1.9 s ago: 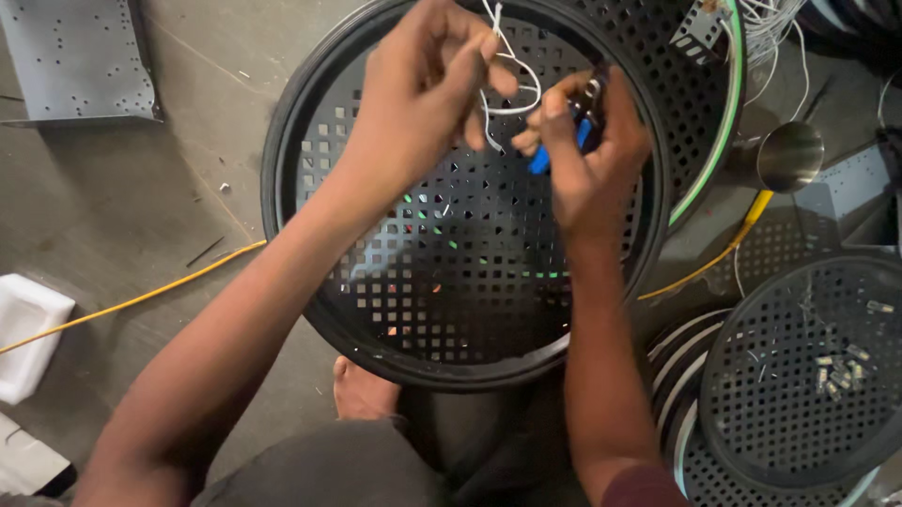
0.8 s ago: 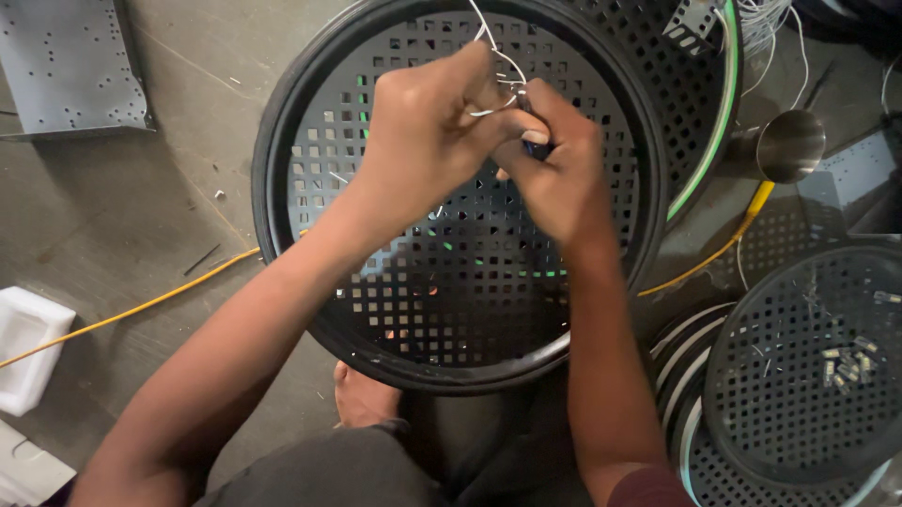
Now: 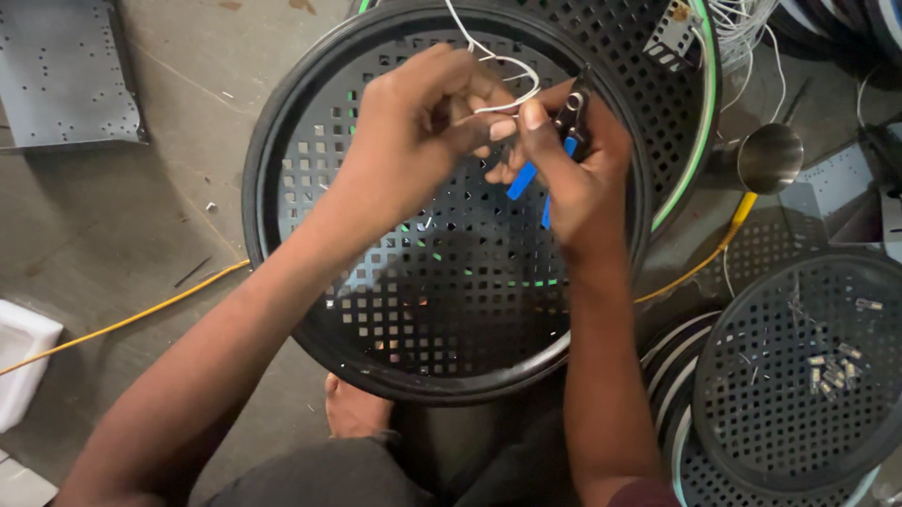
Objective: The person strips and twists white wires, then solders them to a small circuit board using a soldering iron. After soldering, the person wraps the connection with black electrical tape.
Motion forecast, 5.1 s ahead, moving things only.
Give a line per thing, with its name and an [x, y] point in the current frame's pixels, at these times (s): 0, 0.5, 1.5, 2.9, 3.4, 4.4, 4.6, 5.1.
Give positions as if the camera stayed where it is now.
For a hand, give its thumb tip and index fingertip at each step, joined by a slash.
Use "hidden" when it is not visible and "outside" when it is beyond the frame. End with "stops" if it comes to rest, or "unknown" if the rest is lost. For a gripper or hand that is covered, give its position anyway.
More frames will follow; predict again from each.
white wires: [527, 85] [523, 78] [520, 67] [522, 77] [506, 96] [508, 84] [532, 86] [555, 105]
blue-handled wire cutters: [561, 144] [537, 131] [529, 128] [529, 145] [534, 159] [565, 114] [568, 125] [650, 121]
left hand: [499, 127]/[496, 107] [488, 86]/[500, 93] [498, 87]/[517, 90] [497, 109]/[506, 101] [510, 155]/[478, 132] [511, 137]/[493, 102] [506, 119]/[497, 114] [506, 127]/[494, 124]
right hand: [531, 110]/[522, 119] [504, 117]/[513, 105] [497, 115]/[508, 109] [482, 140]/[488, 104] [495, 184]/[484, 157] [547, 121]/[573, 92] [524, 132]/[577, 98] [602, 107]/[618, 99]

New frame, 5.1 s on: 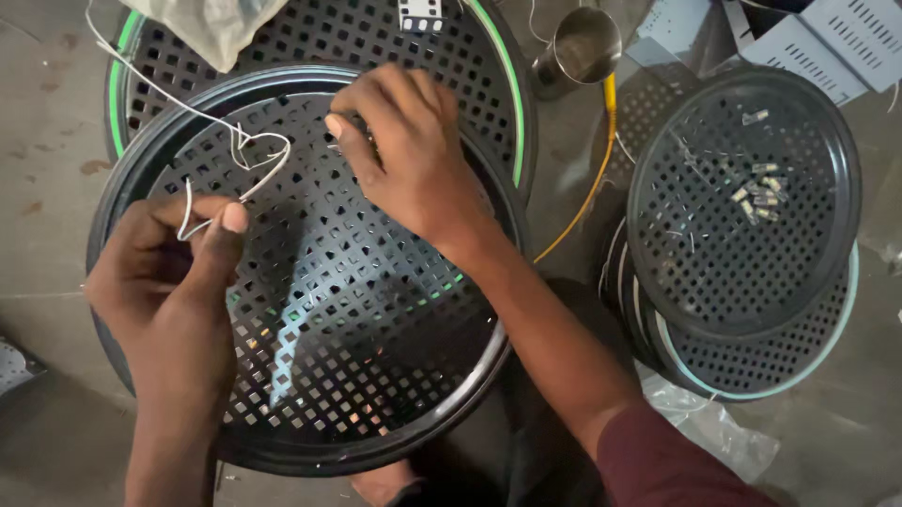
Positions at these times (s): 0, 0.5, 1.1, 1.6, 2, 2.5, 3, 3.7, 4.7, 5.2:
white wires: [275, 162] [261, 166] [237, 160] [98, 164] [105, 168] [97, 168] [107, 170] [104, 170] [83, 172] [103, 173]
blue-handled wire cutters: [358, 127] [332, 163] stops
small perforated metal plate with flux: [420, 13] [420, 13] [382, 20] [249, 117] [248, 128] [240, 138] [238, 135] [240, 129] [243, 144] [243, 149]
left hand: [239, 214]/[228, 217] [240, 221]/[234, 220] [215, 221]/[199, 215] [115, 184]/[108, 180] [118, 180]/[120, 181] [106, 180]/[111, 184] [123, 195]/[110, 192] [115, 192]/[117, 188] [98, 191]/[74, 195] [132, 209]/[108, 209]
right hand: [336, 126]/[343, 112] [416, 54]/[427, 6] [374, 63]/[366, 59] [231, 195]/[219, 193] [227, 209]/[200, 211] [213, 229]/[196, 224] [214, 227]/[197, 225] [224, 212]/[207, 209] [232, 225]/[199, 236] [234, 221]/[199, 236]

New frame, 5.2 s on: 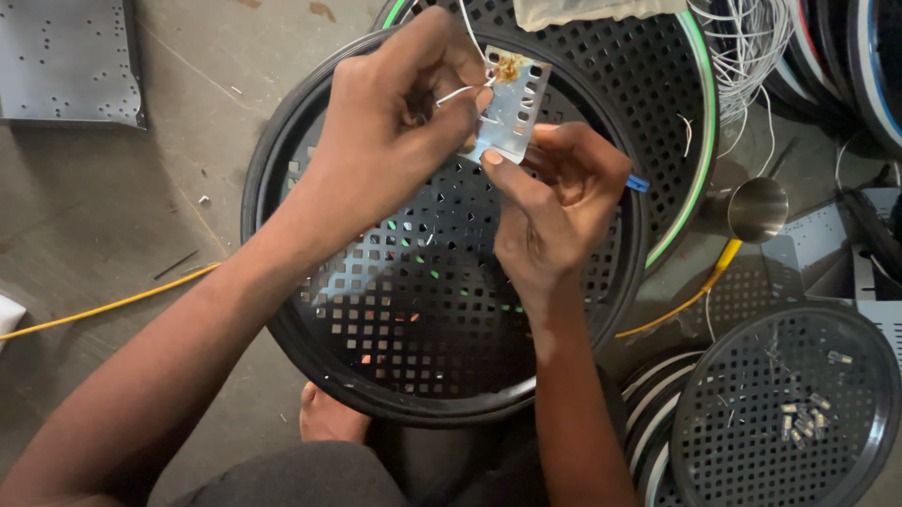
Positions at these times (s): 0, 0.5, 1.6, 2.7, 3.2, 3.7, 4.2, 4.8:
white wires: [482, 65] [483, 72] [490, 108] [508, 140] [498, 162] [562, 180] [528, 141] [465, 134]
small perforated metal plate with flux: [507, 104] [510, 103] [643, 116] [633, 109] stops
left hand: [468, 103]/[459, 91] [475, 104]/[469, 92] [415, 93]/[418, 91] [476, 178]/[464, 177] [456, 232]/[450, 215] [549, 218]/[527, 215] [515, 185]/[492, 184] [448, 175]/[440, 166]
right hand: [497, 160]/[487, 157] [498, 162]/[491, 160] [655, 149]/[662, 138] [533, 143]/[529, 120] [523, 148]/[504, 126] [894, 344]/outside [828, 367]/[865, 376] [483, 175]/[500, 145]

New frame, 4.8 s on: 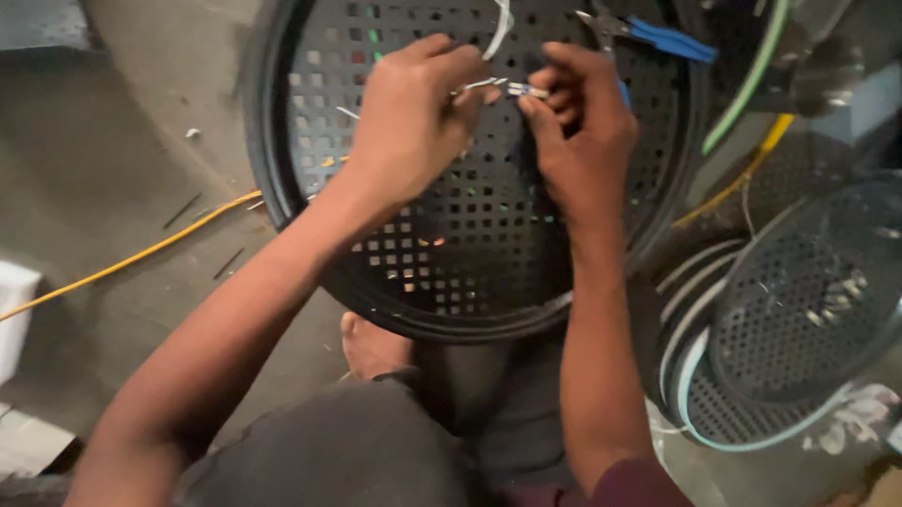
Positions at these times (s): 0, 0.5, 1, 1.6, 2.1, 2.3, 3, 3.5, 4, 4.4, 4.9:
white wires: [496, 39] [484, 36] [485, 43] [438, 55] [439, 50] [436, 47] [440, 41] [471, 49] [488, 71] stops
small LED circuit board: [527, 90] [511, 90] [517, 96] [502, 103] [511, 104] [508, 104] [501, 97] [490, 89] stops
yellow soldering iron: [778, 132] [778, 132] [778, 132] [778, 132] [776, 130] [760, 132] [822, 97] hidden hidden hidden hidden
left hand: [482, 94]/[473, 83] [480, 102]/[477, 87] [473, 104]/[481, 90] [469, 109]/[464, 109] [486, 116]/[472, 120] [482, 114]/[472, 115] [474, 108]/[470, 104] [412, 166]/[399, 116] [240, 210]/[234, 209] [293, 235]/[292, 220] [283, 241]/[290, 226]
right hand: [521, 91]/[545, 49] [514, 95]/[539, 50] [522, 100]/[547, 61] [689, 95]/[720, 74] [758, 155]/[779, 141] [744, 146]/[786, 150] [865, 113]/[856, 92] [761, 148]/[727, 126] [357, 309]/[345, 313] [387, 285]/[376, 292] [461, 202]/[440, 216]

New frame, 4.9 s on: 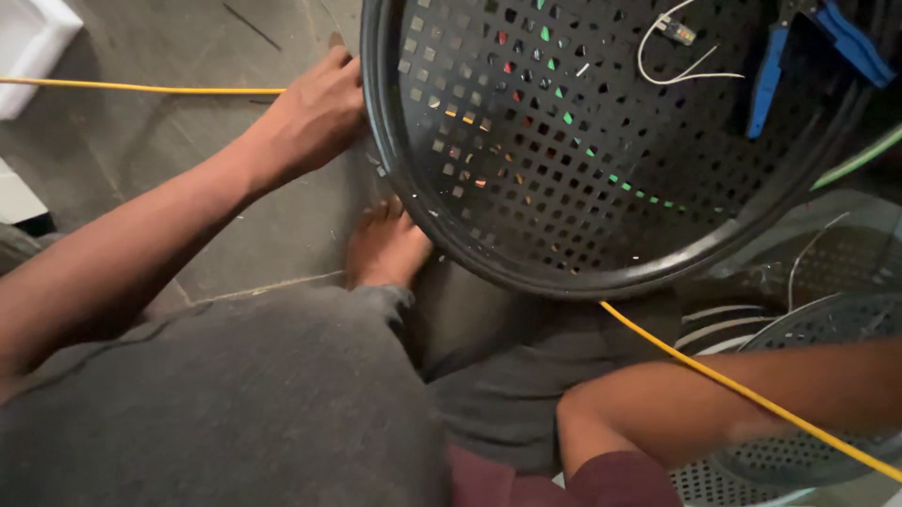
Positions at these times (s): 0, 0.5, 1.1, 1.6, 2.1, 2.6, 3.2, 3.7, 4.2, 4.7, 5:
white wires: [648, 37] [648, 37] [648, 37] [648, 37] [648, 37] [648, 37] [648, 37] [648, 37] [679, 29] [617, 18] [636, 31]
small LED circuit board: [676, 30] [676, 30] [676, 30] [676, 30] [676, 30] [676, 30] [676, 30] [676, 30] [686, 38] [697, 48] [695, 51]
yellow soldering iron: hidden hidden outside [890, 138] [894, 134] [896, 142] [893, 144] outside outside outside outside
coiled solder wire: hidden hidden [559, 61] [700, 62] [704, 66] [707, 74] [705, 78] [475, 186] [527, 202] stops
left hand: [363, 118]/[378, 106] outside [565, 69]/[595, 38] [706, 72]/[675, 83] [713, 75]/[682, 86] [715, 82]/[685, 90] [722, 82]/[690, 91] [664, 87]/[616, 92] [666, 119]/[697, 87] [640, 15]/outside [679, 35]/[675, 10]
right hand: [593, 153]/[555, 160] outside/[876, 152] outside outside outside outside outside outside outside outside outside

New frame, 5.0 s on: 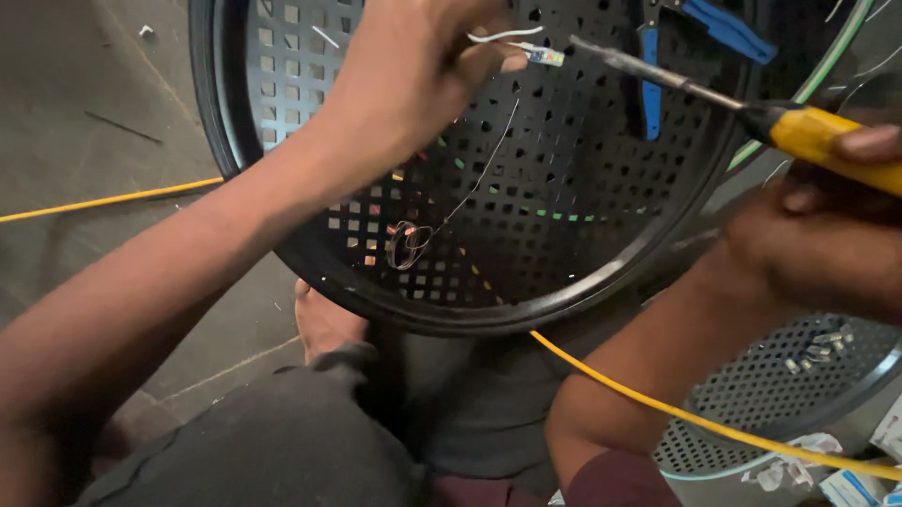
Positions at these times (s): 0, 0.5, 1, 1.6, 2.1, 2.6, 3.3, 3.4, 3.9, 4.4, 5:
white wires: [502, 35] [496, 38] [499, 18] [497, 21] [500, 27] [502, 29] [496, 39] [495, 40] [497, 44] [495, 46] [491, 50]
small LED circuit board: [544, 55] [533, 58] [536, 57] [535, 60] [532, 65] [532, 66] [533, 65] [534, 65] [531, 62] [526, 56] [522, 60]
yellow soldering iron: [803, 131] [809, 123] [895, 127] [892, 160] [753, 162] [748, 160] [707, 156] [694, 153] [665, 152] [670, 148] [641, 156]
left hand: [508, 52]/[494, 29] [500, 52]/[503, 38] [493, 42]/[489, 35] [480, 46]/[492, 45] [486, 59]/[494, 48] [498, 49]/[503, 38] [493, 53]/[500, 44] [494, 53]/[501, 42] [486, 57]/[499, 44] [483, 55]/[493, 39] [479, 57]/[484, 38]
right hand: [894, 190]/[838, 167] outside/[854, 150] outside/[887, 191] [870, 172]/[873, 189] outside/[872, 188] outside/[864, 185] [894, 223]/[809, 196] [863, 213]/[797, 191] [805, 184]/[784, 168] [814, 188]/[764, 187] [776, 202]/[718, 229]

